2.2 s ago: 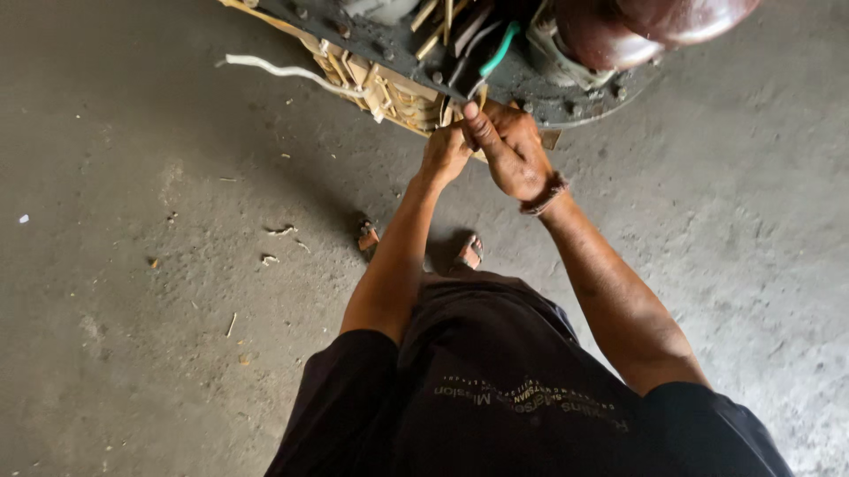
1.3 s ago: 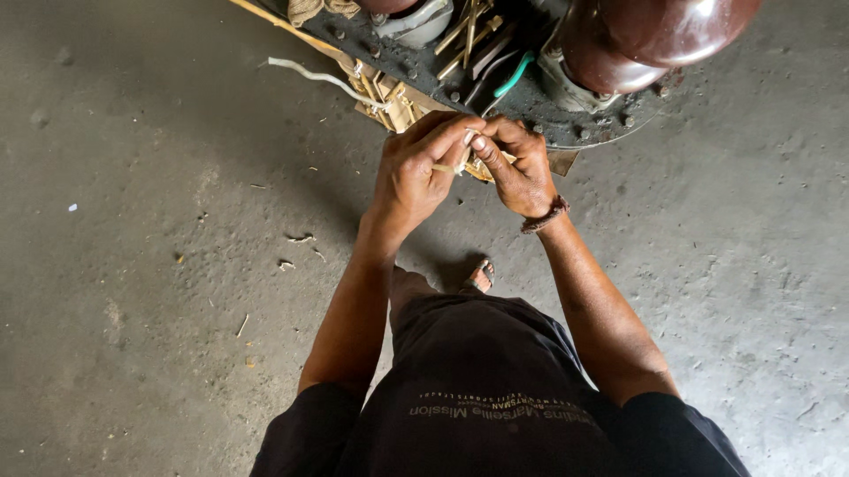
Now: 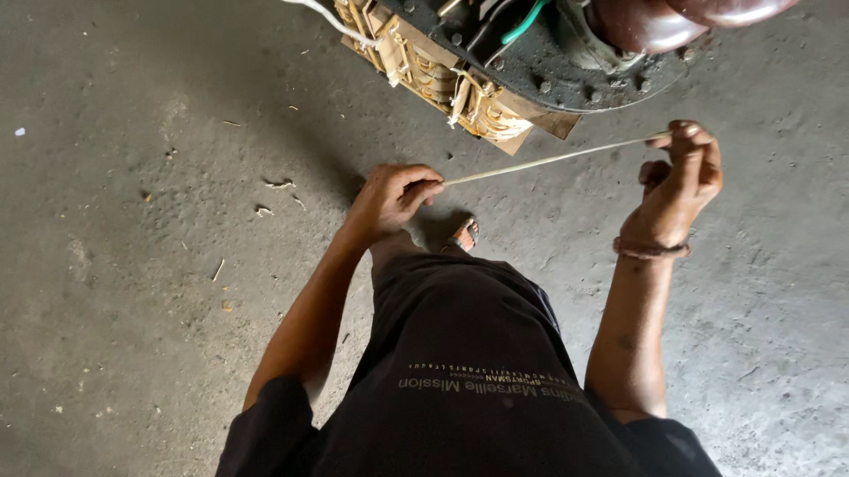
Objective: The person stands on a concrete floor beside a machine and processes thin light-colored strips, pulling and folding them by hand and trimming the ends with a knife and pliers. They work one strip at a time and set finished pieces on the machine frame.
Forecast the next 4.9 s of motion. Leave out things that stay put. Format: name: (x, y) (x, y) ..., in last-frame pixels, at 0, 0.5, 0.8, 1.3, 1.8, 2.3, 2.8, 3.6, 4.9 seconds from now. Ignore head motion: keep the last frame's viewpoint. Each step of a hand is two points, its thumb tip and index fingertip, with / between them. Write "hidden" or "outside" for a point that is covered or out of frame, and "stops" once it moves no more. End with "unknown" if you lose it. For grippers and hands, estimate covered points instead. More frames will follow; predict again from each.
thin white sleeved wire strip: (547, 160) (425, 164) (334, 148) (260, 11) outside outside outside (508, 51) (499, 61)
left hand: (437, 183)/(436, 182) (413, 198)/(396, 177) (431, 165)/(445, 153) (417, 62)/(415, 33) (445, 40)/(452, 13) (493, 50)/(494, 37) (502, 61)/(505, 35) (503, 76)/(520, 67) (465, 37)/(484, 13)
right hand: (685, 135)/(670, 135) (507, 169)/(509, 169) (454, 169)/(460, 162) (456, 70)/(463, 65) (470, 44)/(478, 39) (483, 67)/(506, 46) (503, 79)/(517, 70) (514, 96)/(528, 71) (498, 84)/(523, 76)

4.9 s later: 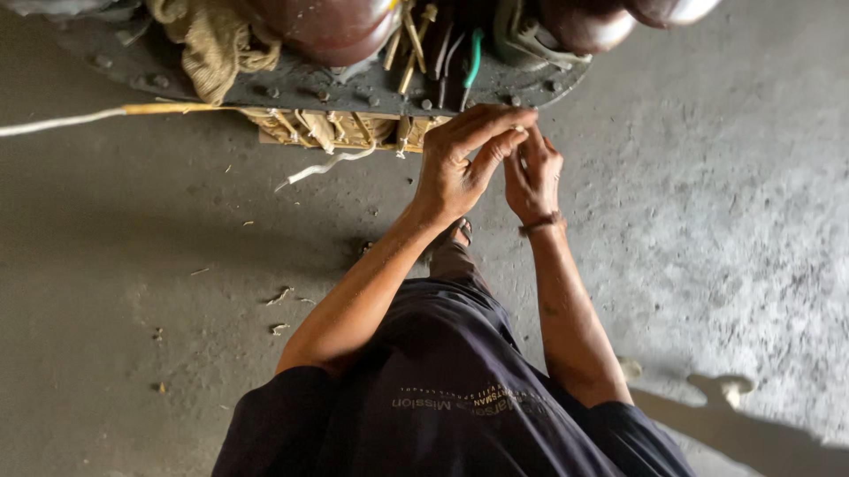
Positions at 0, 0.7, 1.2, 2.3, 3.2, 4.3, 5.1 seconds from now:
thin white sleeved wire strip: (520, 130) (528, 158) (511, 179) (542, 198) (580, 187) (511, 181) (487, 171)
green-handled cutting pliers: (466, 60) (466, 60) (491, 44) (652, 308) (643, 285) (501, 106) (496, 103)
left hand: (517, 138)/(528, 116) (509, 206)/(518, 201) (488, 220)/(497, 216) (607, 274)/(613, 267) (628, 255)/(659, 252) (561, 273)/(562, 259) (522, 276)/(536, 268)
right hand: (507, 139)/(517, 121) (498, 118)/(512, 105) (477, 45)/(479, 59) (628, 269)/(619, 287) (638, 272)/(611, 277) (494, 120)/(521, 106) (433, 55)/(471, 43)

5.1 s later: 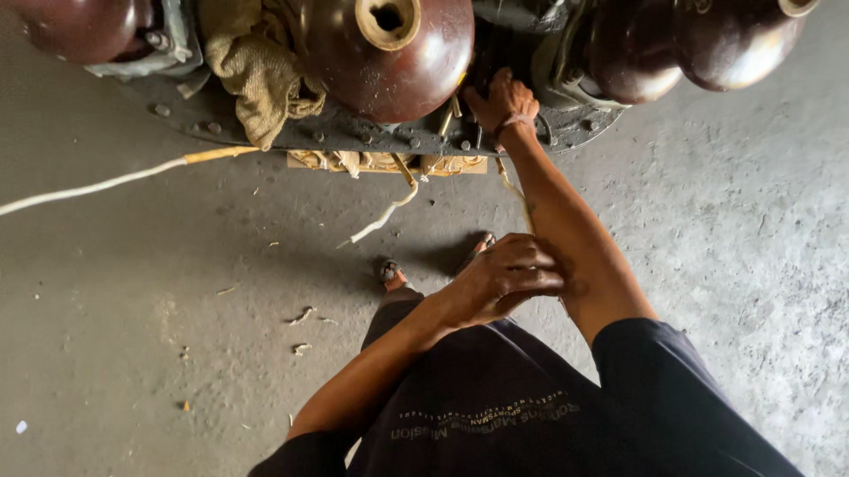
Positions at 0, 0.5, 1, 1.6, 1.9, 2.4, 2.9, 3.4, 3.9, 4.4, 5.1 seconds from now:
thin white sleeved wire strip: (519, 197) (539, 202) (638, 219) (630, 212) (630, 198) (634, 223) (627, 192) (626, 196) (625, 200) (625, 203) (627, 191)
long knife with black handle: hidden (736, 265) (761, 230) (648, 210) (696, 213) (646, 223) (662, 191) (662, 221) (656, 181) (633, 193) (622, 180)
left hand: (551, 295)/(565, 288) (618, 263)/(628, 253) (652, 223)/(658, 214) (650, 206)/(649, 209) (649, 206)/(649, 207) (646, 215)/(645, 197) (642, 197)/(642, 198) (651, 201)/(660, 179) (618, 181)/(649, 164) (639, 200)/(636, 202) (654, 183)/(651, 177)
right hand: (463, 85)/(499, 74) (671, 254)/(687, 241) (700, 240)/(691, 242) (680, 224)/(662, 238) (702, 218)/(664, 229) (675, 233)/(639, 249) (657, 208)/(651, 219) (654, 204)/(644, 203) (630, 175)/(637, 181) (669, 209)/(616, 224) (665, 173)/(626, 206)

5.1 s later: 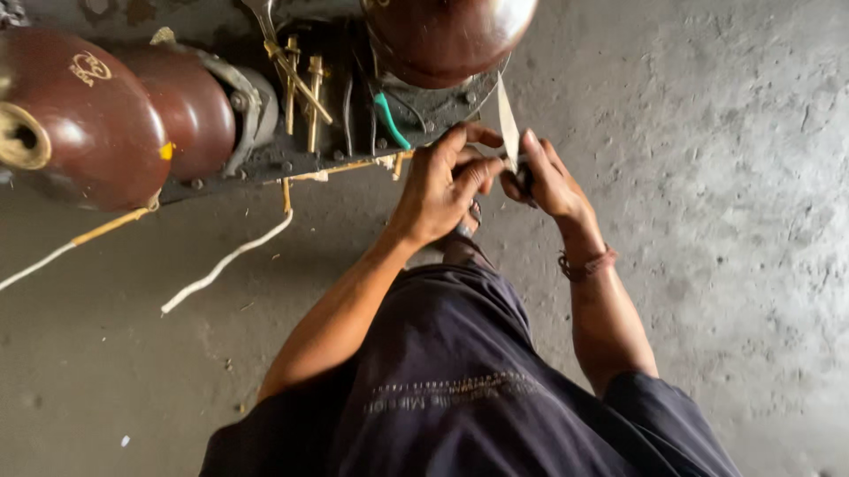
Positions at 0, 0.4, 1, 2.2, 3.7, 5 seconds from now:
thin white sleeved wire strip: (505, 163) (530, 130) (502, 168) stops
thin white sleeved wire strip: (229, 258) (229, 258) (229, 258) (285, 244) (302, 194) (270, 217)
long knife with black handle: (512, 146) (573, 90) (418, 224) (402, 211) (417, 167) (344, 189)
left hand: (500, 159)/(500, 151) (511, 139)/(518, 127) (242, 292)/(205, 272) (319, 239)/(324, 230) (312, 204)/(325, 199) (297, 216)/(306, 222)
right hand: (555, 127)/(527, 172) (621, 124)/(584, 122) (389, 238)/(394, 235) (350, 210)/(359, 229) (385, 179)/(391, 203) (346, 196)/(369, 197)

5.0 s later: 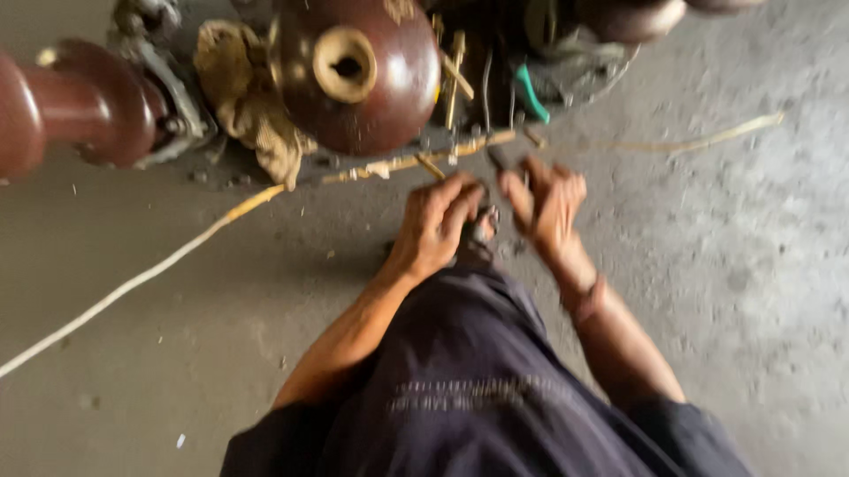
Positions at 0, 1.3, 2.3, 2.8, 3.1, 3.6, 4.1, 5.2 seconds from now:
thin white sleeved wire strip: (448, 183) (487, 184) (450, 198) stops
thin white sleeved wire strip: (119, 291) (119, 291) (119, 291) (105, 289) (182, 240) (196, 213) (191, 215) (306, 213)
long knife with black handle: (501, 159) (482, 172) (320, 194) (209, 209) (266, 190) (261, 182) (264, 184) (427, 170)
left hand: (472, 182)/(477, 190) (479, 188)/(484, 204) (208, 294)/(206, 278) (85, 297)/(82, 276) (116, 270)/(116, 251) (160, 232)/(167, 217) (141, 238)/(142, 212) (299, 221)/(309, 216)
right hand: (513, 164)/(520, 170) (506, 162)/(508, 200) (513, 144)/(512, 124) (174, 240)/(201, 238) (233, 220)/(240, 211) (234, 213)/(232, 206) (221, 216)/(226, 211) (351, 206)/(380, 195)

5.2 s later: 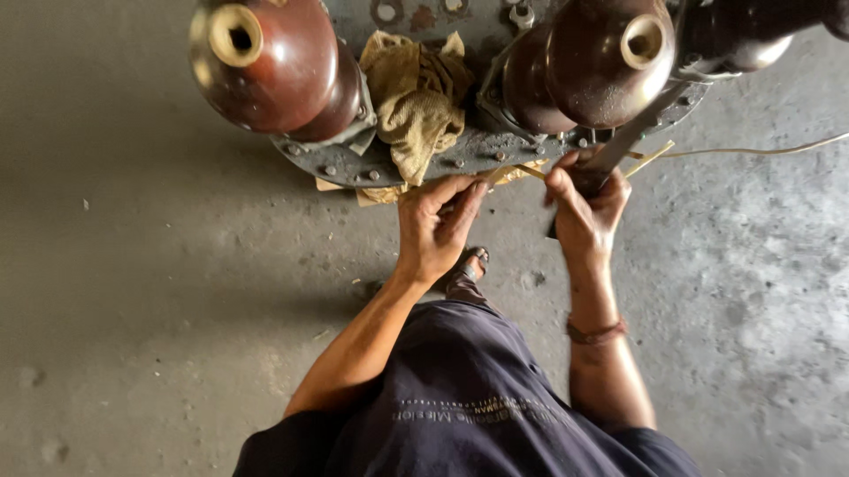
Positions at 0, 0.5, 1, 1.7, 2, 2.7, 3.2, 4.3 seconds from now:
thin white sleeved wire strip: (483, 186) (460, 211) (461, 200) (397, 214) (413, 252) (478, 239) (396, 240) (389, 245)
long knife with black handle: (621, 143) (522, 175) (520, 197) (484, 218) (529, 242) (546, 219) (489, 246) (447, 144)
left hand: (480, 191)/(487, 188) (460, 214)/(464, 224) (451, 210)/(459, 217) (445, 243)/(451, 249) (501, 252)/(497, 254) (479, 235)/(482, 239) (447, 243)/(451, 243) (408, 260)/(412, 255)
right hand: (537, 176)/(552, 172) (515, 168)/(509, 199) (508, 180)/(503, 185) (503, 196)/(502, 229) (565, 252)/(602, 273) (526, 228)/(525, 221) (516, 244)/(508, 293) (428, 154)/(466, 127)

